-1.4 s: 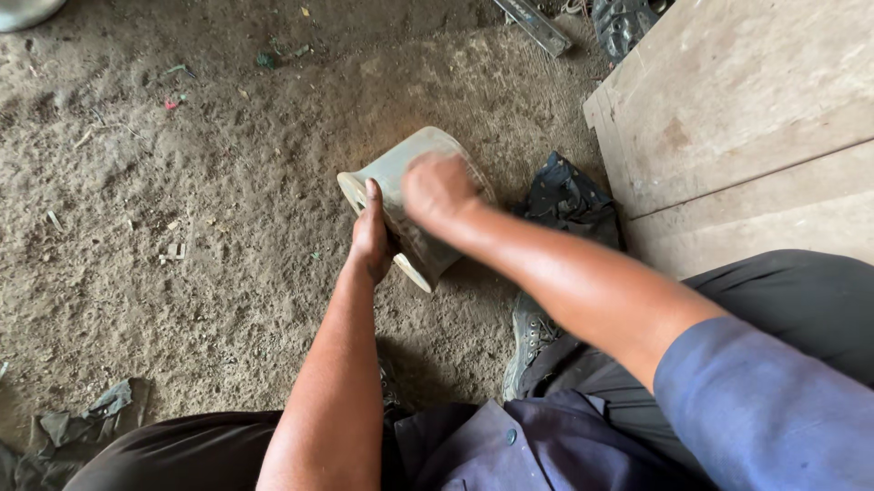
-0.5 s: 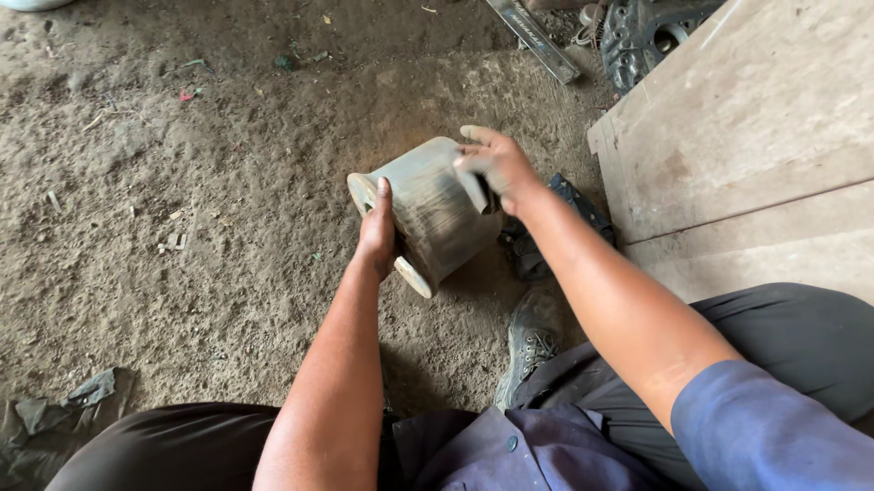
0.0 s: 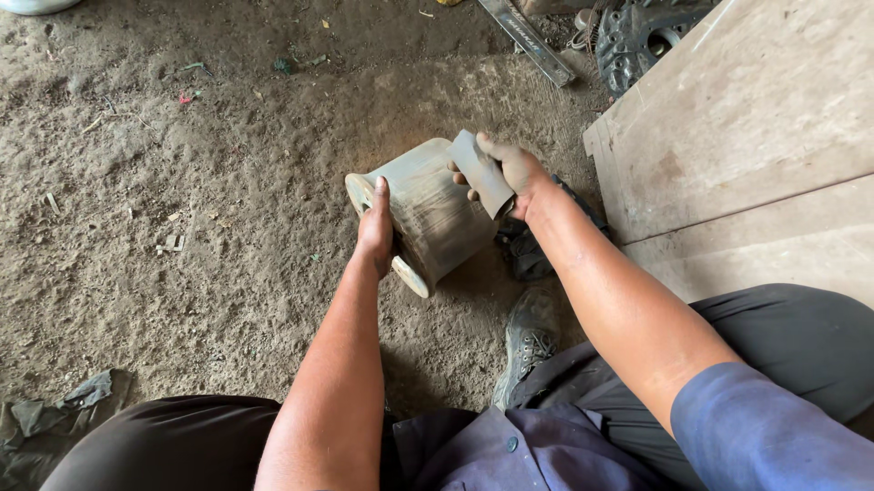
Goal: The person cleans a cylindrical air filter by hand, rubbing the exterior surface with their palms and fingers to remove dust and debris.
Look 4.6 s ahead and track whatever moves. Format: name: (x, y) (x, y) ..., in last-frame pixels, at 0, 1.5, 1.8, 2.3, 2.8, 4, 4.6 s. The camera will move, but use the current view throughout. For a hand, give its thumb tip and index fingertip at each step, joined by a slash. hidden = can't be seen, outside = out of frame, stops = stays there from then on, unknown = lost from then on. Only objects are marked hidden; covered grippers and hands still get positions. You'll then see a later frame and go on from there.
grey flanged cylinder (air filter): (426, 211) (421, 212) (419, 210) (418, 213) (421, 212) (423, 190) (423, 197)
left hand: (377, 180)/(392, 202) (379, 184)/(392, 206) (379, 183)/(397, 209) (382, 186)/(392, 212) (381, 186)/(396, 203) (352, 178)/(381, 184) (347, 183)/(381, 188)
right hand: (482, 136)/(457, 150) (464, 185)/(461, 187) (457, 192)/(452, 193) (450, 183)/(455, 189) (456, 182)/(454, 184) (417, 204)/(399, 186) (422, 220)/(408, 215)

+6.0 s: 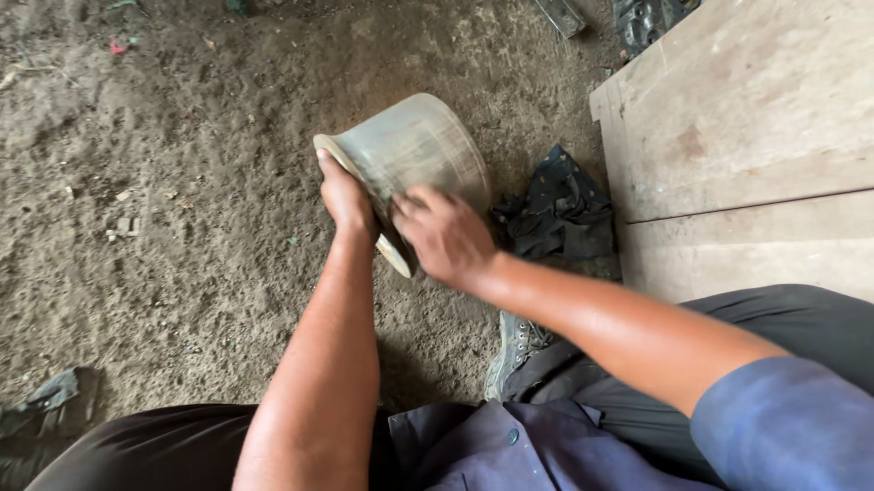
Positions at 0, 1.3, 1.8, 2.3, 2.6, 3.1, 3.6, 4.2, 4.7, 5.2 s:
right hand: (409, 223)/(395, 208) (383, 164)/(375, 159) (371, 144)/(364, 143) (418, 234)/(412, 196) (366, 143)/(357, 110) (403, 212)/(401, 170) (388, 188)/(381, 151) (356, 134)/(348, 103) (410, 211)/(404, 175) (398, 192)/(394, 156)

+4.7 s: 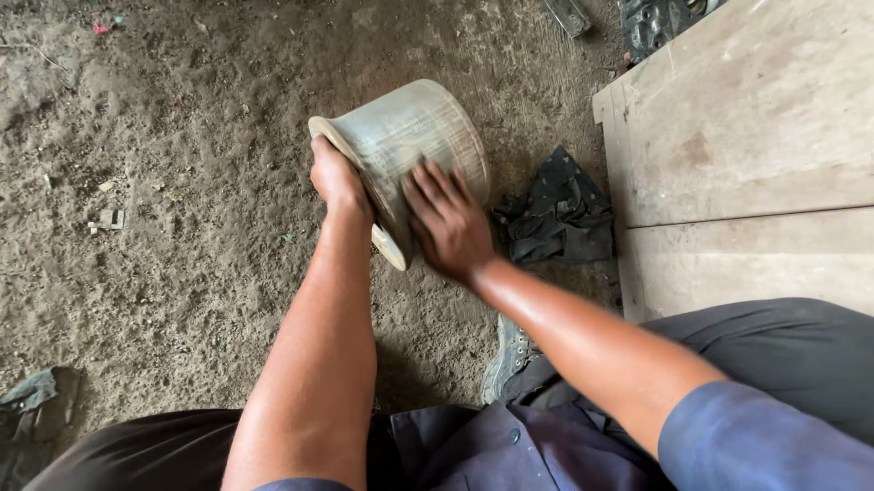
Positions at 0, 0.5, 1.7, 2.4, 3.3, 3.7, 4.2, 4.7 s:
grey flanged cylinder (air filter): (404, 161) (405, 170) (406, 169) (400, 174) (409, 171) (412, 174) (401, 152) (408, 180)
left hand: (311, 133)/(346, 142) (319, 145)/(351, 156) (357, 122)/(351, 157) (355, 123)/(346, 158) (357, 123)/(347, 156) (359, 117)/(346, 149) (344, 80)/(328, 107) (366, 129)/(347, 158)
right hand: (412, 212)/(407, 174) (400, 192)/(397, 154) (386, 139)/(385, 114) (405, 130)/(401, 106) (410, 95)/(411, 79) (424, 107)/(428, 97) (447, 200)/(454, 164) (415, 110)/(415, 88)

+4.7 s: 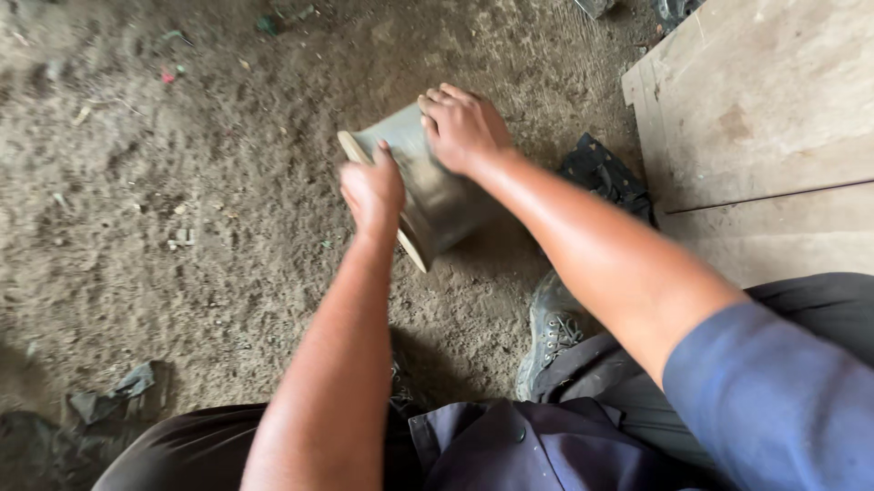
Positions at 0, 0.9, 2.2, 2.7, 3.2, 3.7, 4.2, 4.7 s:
grey flanged cylinder (air filter): (427, 184) (434, 185) (439, 192) (429, 166) (430, 176) (427, 170) (432, 168) (437, 183)
folded grey sandpaper piece: hidden hidden hidden (454, 161) (443, 148) (432, 140) (435, 159) (405, 138)
left hand: (383, 141)/(370, 169) (390, 125)/(377, 157) (395, 138)/(383, 166) (387, 108)/(368, 135) (392, 120)/(374, 146) (388, 111)/(372, 137) (383, 106)/(373, 135) (379, 114)/(376, 149)
right hand: (429, 117)/(428, 96) (431, 138)/(440, 109) (432, 137)/(445, 116) (442, 170)/(460, 127) (434, 155)/(450, 118) (429, 145)/(436, 107) (429, 182)/(435, 143) (405, 122)/(400, 106)

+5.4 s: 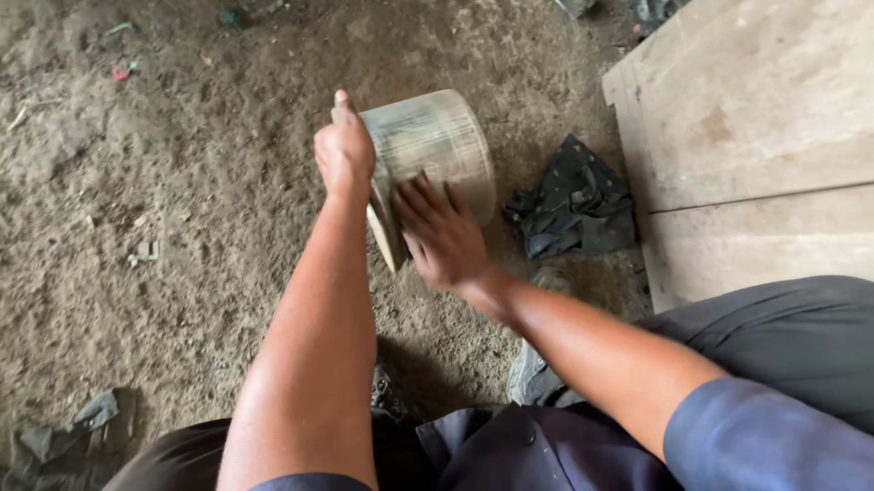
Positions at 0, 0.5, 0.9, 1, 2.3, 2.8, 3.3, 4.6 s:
grey flanged cylinder (air filter): (422, 166) (418, 168) (416, 167) (419, 171) (422, 169) (418, 179) (425, 173) (422, 192)
folded grey sandpaper piece: (404, 199) (384, 176) (404, 204) (387, 170) (405, 162) (384, 147) (424, 214) hidden
left hand: (336, 90)/(346, 133) (321, 86)/(342, 130) (321, 88)/(343, 132) (323, 94)/(343, 138) (337, 89)/(343, 124) (340, 106)/(349, 143) (337, 98)/(354, 138) (364, 132)/(351, 157)
right hand: (407, 229)/(396, 194) (392, 206)/(380, 174) (401, 237)/(391, 202) (391, 195)/(381, 163) (415, 196)/(408, 158) (390, 148)/(383, 123) (413, 251)/(405, 213) (408, 134)/(421, 100)

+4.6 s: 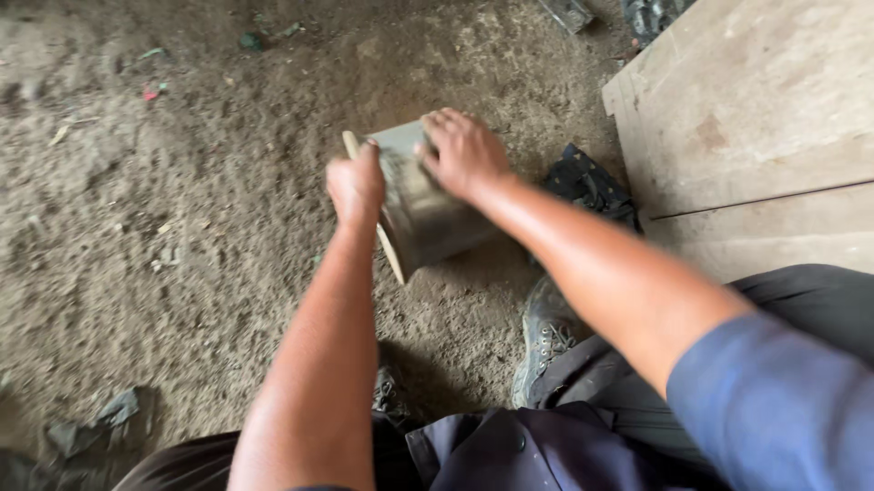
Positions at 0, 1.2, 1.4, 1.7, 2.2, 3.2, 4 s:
grey flanged cylinder (air filter): (427, 199) (434, 212) (436, 214) (436, 220) (440, 232) (431, 229) (432, 184)
folded grey sandpaper piece: hidden (438, 142) (445, 164) (458, 197) (463, 188) (466, 183) (453, 180)
left hand: (372, 143)/(360, 166) (385, 172)/(371, 190) (390, 178)/(372, 196) (397, 190)/(370, 201) (451, 240)/(429, 194) (440, 214)/(406, 183) (367, 126)/(356, 134)
right hand: (412, 144)/(425, 112) (428, 146)/(436, 128) (437, 165)/(446, 136) (445, 208)/(457, 166) (453, 202)/(457, 166) (459, 196)/(465, 154) (445, 192)/(453, 153)

